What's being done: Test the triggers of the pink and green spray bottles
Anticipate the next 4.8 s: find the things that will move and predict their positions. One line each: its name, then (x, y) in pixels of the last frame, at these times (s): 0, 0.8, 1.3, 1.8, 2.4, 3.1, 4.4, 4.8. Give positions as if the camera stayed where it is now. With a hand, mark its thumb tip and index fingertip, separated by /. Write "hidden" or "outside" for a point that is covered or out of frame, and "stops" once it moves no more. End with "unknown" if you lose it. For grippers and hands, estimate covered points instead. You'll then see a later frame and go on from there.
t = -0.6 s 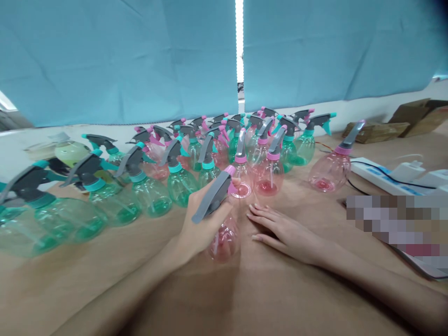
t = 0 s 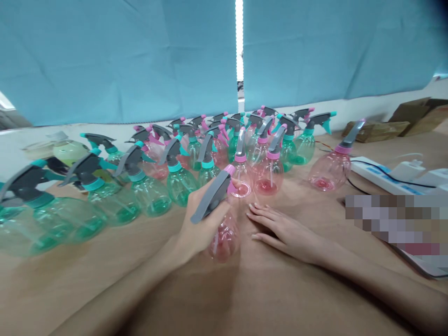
pink spray bottle: (221, 224) (221, 227) (222, 225) (228, 227) (277, 214) (304, 166) (300, 162) (300, 162)
pink spray bottle: (334, 163) (334, 163) (334, 163) (334, 163) (334, 163) (334, 163) (332, 155) (337, 153)
left hand: (227, 200)/(227, 205) (229, 202)/(232, 206) (228, 201)/(228, 205) (235, 197)/(235, 195) (258, 228)/(248, 196) (249, 230)/(254, 217) unknown
right hand: (254, 238)/(247, 214) (254, 239)/(247, 214) (254, 241)/(245, 216) (235, 279)/(229, 213) (271, 246)/(269, 199) (295, 180)/(308, 156) (320, 171)/(334, 145) (325, 167)/(343, 148)

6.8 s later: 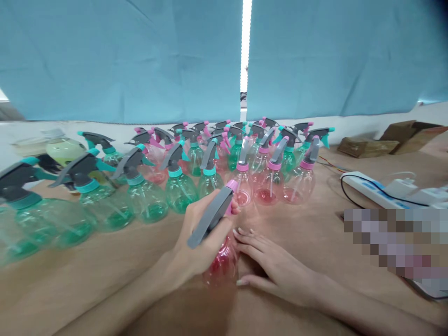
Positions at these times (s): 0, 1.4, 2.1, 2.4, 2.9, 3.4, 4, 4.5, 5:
pink spray bottle: (220, 246) (225, 241) stops
left hand: (229, 216)/(234, 220) (228, 213)/(233, 207) (225, 216)/(230, 217) (228, 216)/(232, 217) (232, 212)/(236, 197) (232, 211)/(238, 197) (233, 211)/(236, 197) (233, 211)/(236, 203) (232, 212)/(238, 194)
right hand: (240, 287)/(232, 243) (243, 262)/(237, 231) stops

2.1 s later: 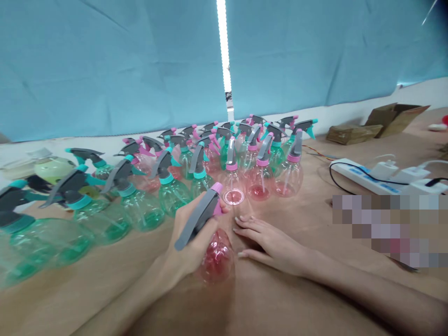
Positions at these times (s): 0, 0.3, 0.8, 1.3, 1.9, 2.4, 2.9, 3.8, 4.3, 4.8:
left hand: (215, 218)/(219, 218) (217, 217)/(222, 218) (221, 214)/(225, 198) (221, 212)/(227, 198) (222, 212)/(225, 198) (223, 213)/(225, 204) (222, 213)/(226, 195) (222, 211)/(226, 205) (222, 211)/(224, 208) (223, 212)/(228, 201)

